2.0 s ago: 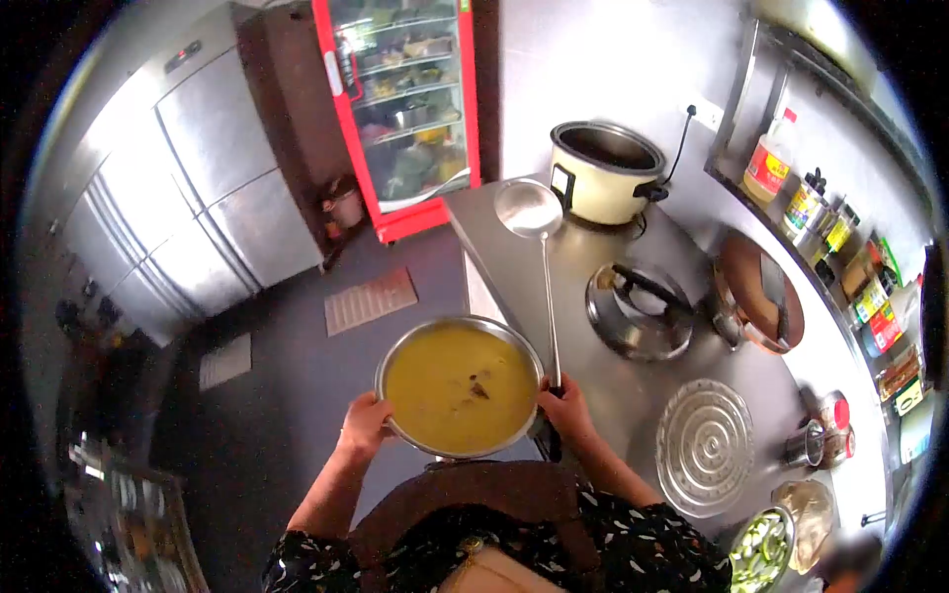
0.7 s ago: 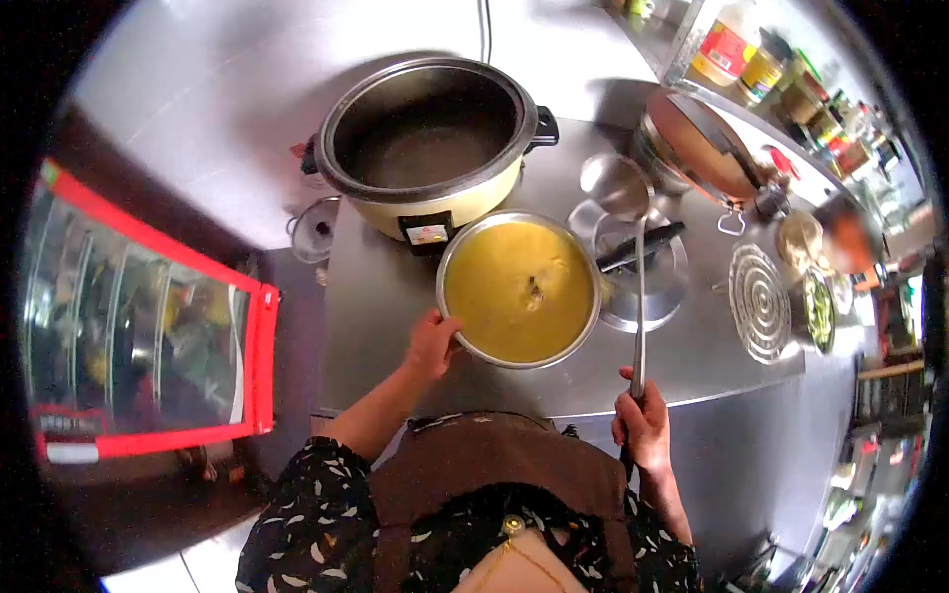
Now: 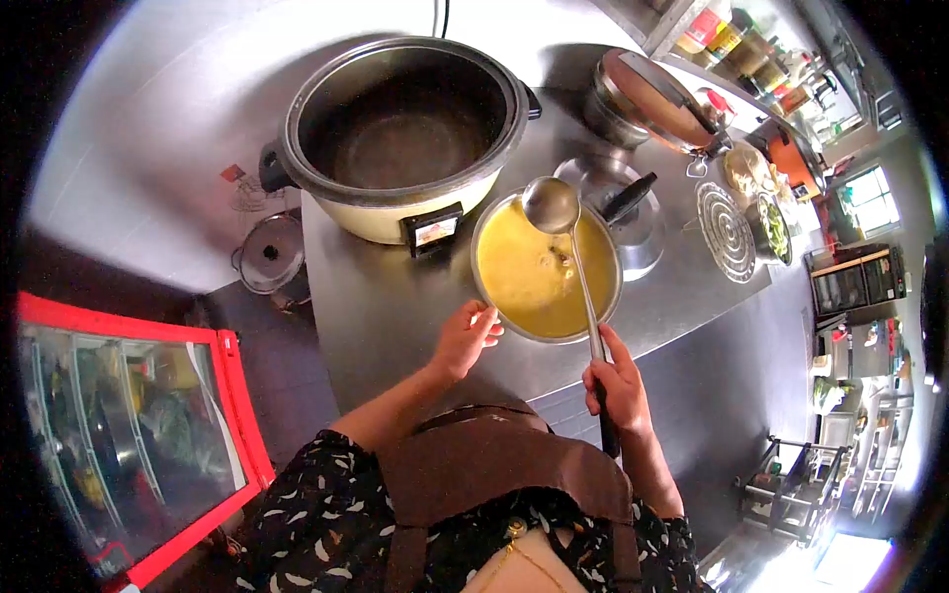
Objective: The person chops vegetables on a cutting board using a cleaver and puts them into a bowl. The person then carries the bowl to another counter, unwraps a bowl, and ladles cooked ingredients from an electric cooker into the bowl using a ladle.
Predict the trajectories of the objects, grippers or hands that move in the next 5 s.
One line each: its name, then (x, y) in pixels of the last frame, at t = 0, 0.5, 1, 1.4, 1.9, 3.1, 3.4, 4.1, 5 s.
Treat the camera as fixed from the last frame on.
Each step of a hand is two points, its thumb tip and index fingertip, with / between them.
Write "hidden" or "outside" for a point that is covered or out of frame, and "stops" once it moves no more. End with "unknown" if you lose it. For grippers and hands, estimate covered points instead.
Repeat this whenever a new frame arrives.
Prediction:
long steel ladle with black grip: (586, 294) (572, 304) (569, 319) (569, 340) (590, 368) (569, 306) (560, 323) (609, 328) (607, 350)
right hand: (595, 364)/(601, 330) (589, 378)/(590, 342) (588, 400)/(589, 361) (592, 425)/(594, 382) (633, 458)/(629, 418) (584, 378)/(587, 339) (584, 400)/(583, 361) (627, 417)/(628, 377) (639, 443)/(640, 396)

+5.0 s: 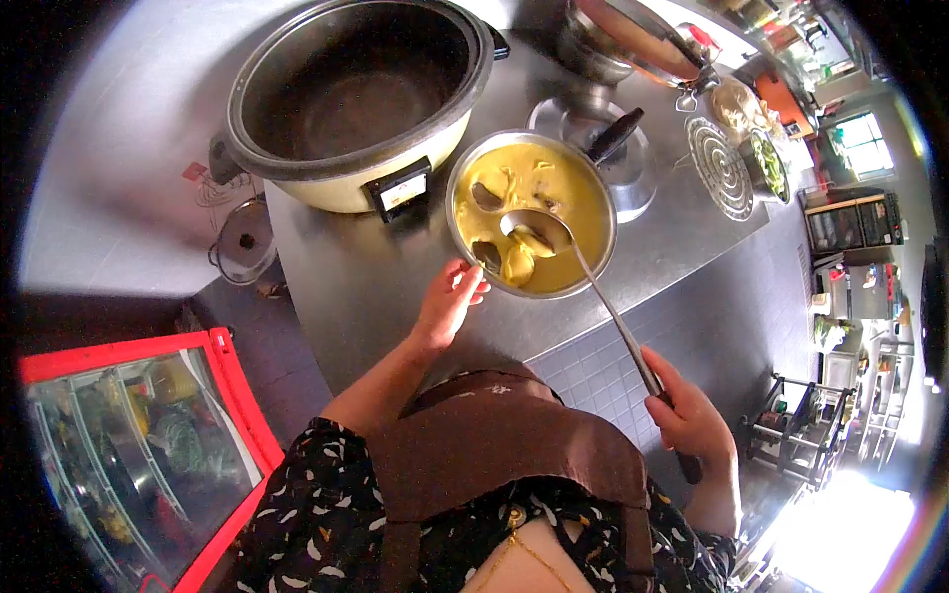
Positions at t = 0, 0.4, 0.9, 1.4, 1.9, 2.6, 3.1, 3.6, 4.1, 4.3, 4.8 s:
long steel ladle with black grip: (608, 305) (609, 326) (640, 311) (619, 326) (603, 239) (428, 82) (439, 78) (601, 134) (599, 232) (574, 235) (552, 273)
left hand: (476, 269)/(480, 270) (475, 269)/(480, 272) (476, 269)/(479, 273) (476, 270)/(480, 274) (476, 269)/(480, 273) (478, 271)/(483, 274) (479, 270)/(483, 274) (479, 269)/(476, 264) (503, 285)/(501, 269) stops
right hand: (650, 407)/(647, 354) (662, 429)/(657, 375) (685, 414)/(678, 366) (671, 421)/(660, 373) (651, 375)/(635, 315) (494, 195)/(478, 126) (506, 198)/(482, 136) (604, 293)/(620, 227) (611, 323)/(625, 278) (594, 323)/(603, 276) (597, 377)/(600, 330)

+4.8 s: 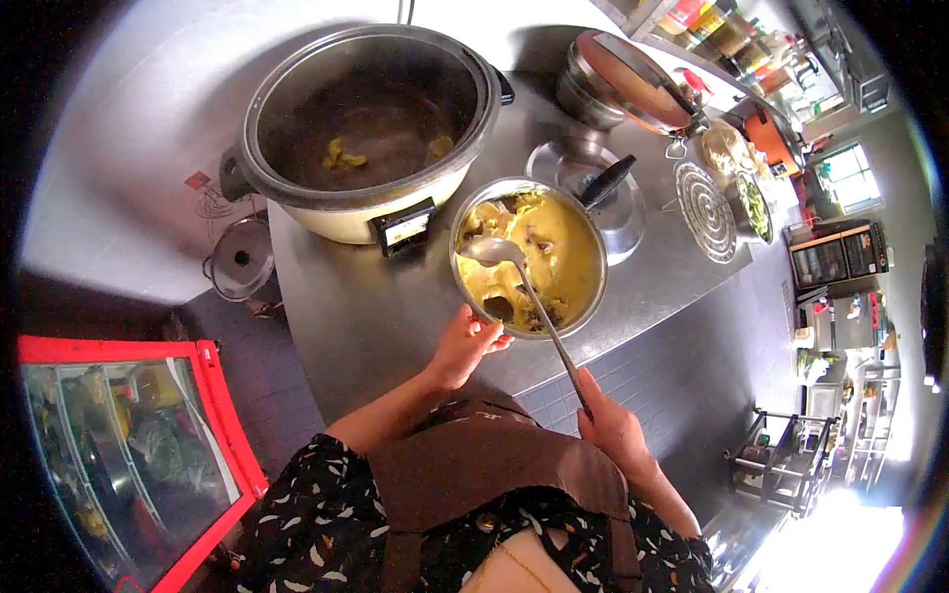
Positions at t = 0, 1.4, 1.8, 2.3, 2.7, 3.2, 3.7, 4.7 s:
long steel ladle with black grip: (543, 314) (551, 337) (569, 359) (579, 329) (549, 338) (568, 369) (600, 195) (451, 131)
right hand: (581, 412)/(586, 368) (577, 427)/(577, 384) (606, 449)/(597, 412) (593, 423)/(591, 387) (571, 429)/(567, 395) (613, 449)/(589, 429) (594, 355)/(600, 294) (495, 259)/(480, 207)

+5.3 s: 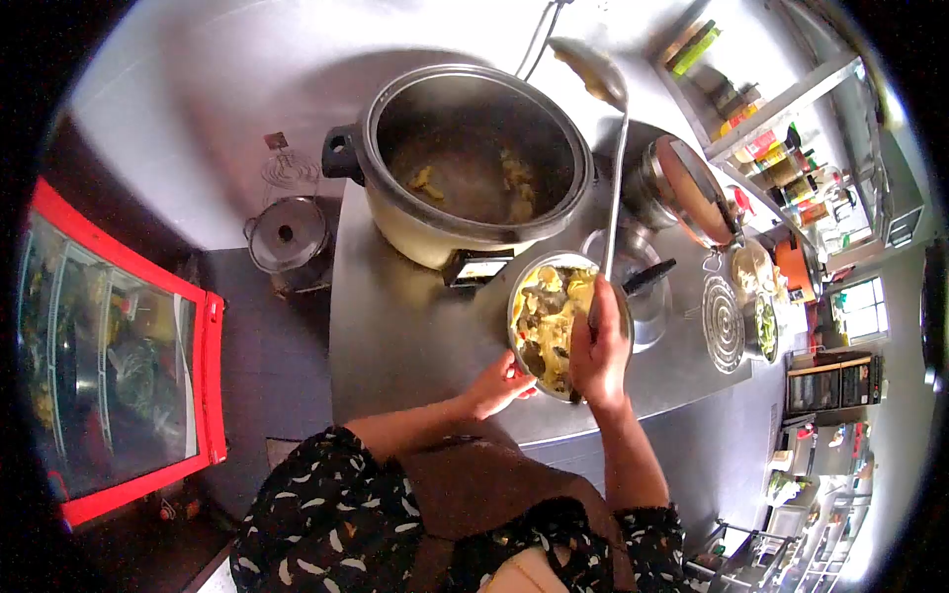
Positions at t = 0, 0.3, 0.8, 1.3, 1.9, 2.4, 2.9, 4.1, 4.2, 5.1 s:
long steel ladle with black grip: (615, 200) (560, 225) (636, 375) (634, 380) (670, 402) (613, 360) (607, 411) (608, 411) (612, 417) (637, 431)
right hand: (579, 314)/(586, 270) (575, 331)/(583, 281) (621, 439)/(642, 408) (629, 432)/(646, 398) (672, 464)/(676, 428) (618, 426)/(627, 391) (640, 477)/(637, 448) (631, 476)/(634, 445) (640, 486)/(641, 456) (665, 493)/(662, 467)

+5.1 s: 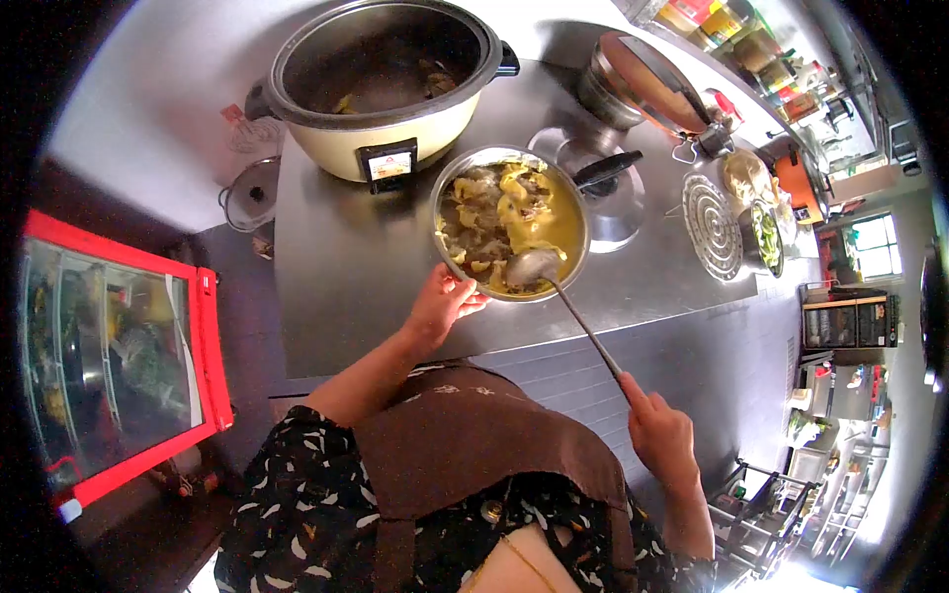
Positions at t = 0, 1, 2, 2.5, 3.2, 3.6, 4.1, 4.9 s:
long steel ladle with black grip: (587, 329) (578, 334) (538, 92) (430, 55) (438, 75) (442, 78) (420, 90) (475, 37)
left hand: (470, 282)/(471, 271) (471, 282)/(470, 269) (404, 288)/(404, 291) (399, 258)/(400, 265) (402, 258)/(403, 264) (400, 250)/(400, 255) (443, 139)/(484, 134) (431, 122)/(490, 124)
right hand: (633, 412)/(624, 377) (606, 423)/(609, 380) (531, 244)/(555, 180) (454, 169)/(453, 106) (473, 157)/(469, 106) (481, 153)/(478, 102) (468, 183)/(468, 126) (482, 180)/(488, 113)

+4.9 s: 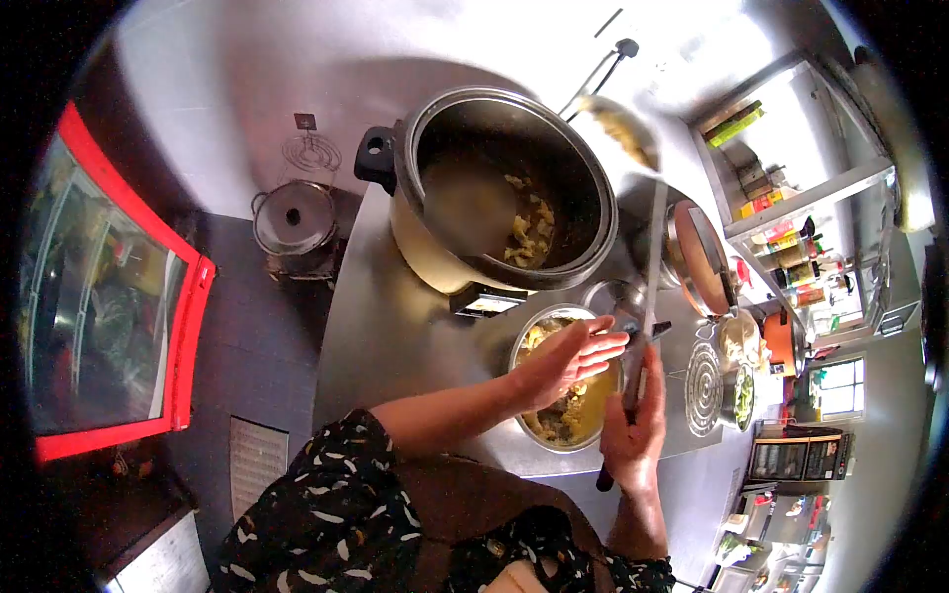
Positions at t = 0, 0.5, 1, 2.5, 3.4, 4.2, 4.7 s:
long steel ladle with black grip: (654, 267) (613, 281) (628, 251) (600, 297) (627, 451) (600, 467) (594, 481)
left hand: (587, 325)/(613, 325) (571, 367)/(586, 366) (498, 378)/(511, 378) (485, 394)/(493, 393) (525, 421)/(521, 424) stops
right hand: (612, 397)/(640, 347) (627, 362)/(631, 320) (647, 308)/(642, 275) (673, 372)/(633, 352) (598, 515)/(623, 491) (567, 531)/(595, 509) (564, 551)/(592, 524)

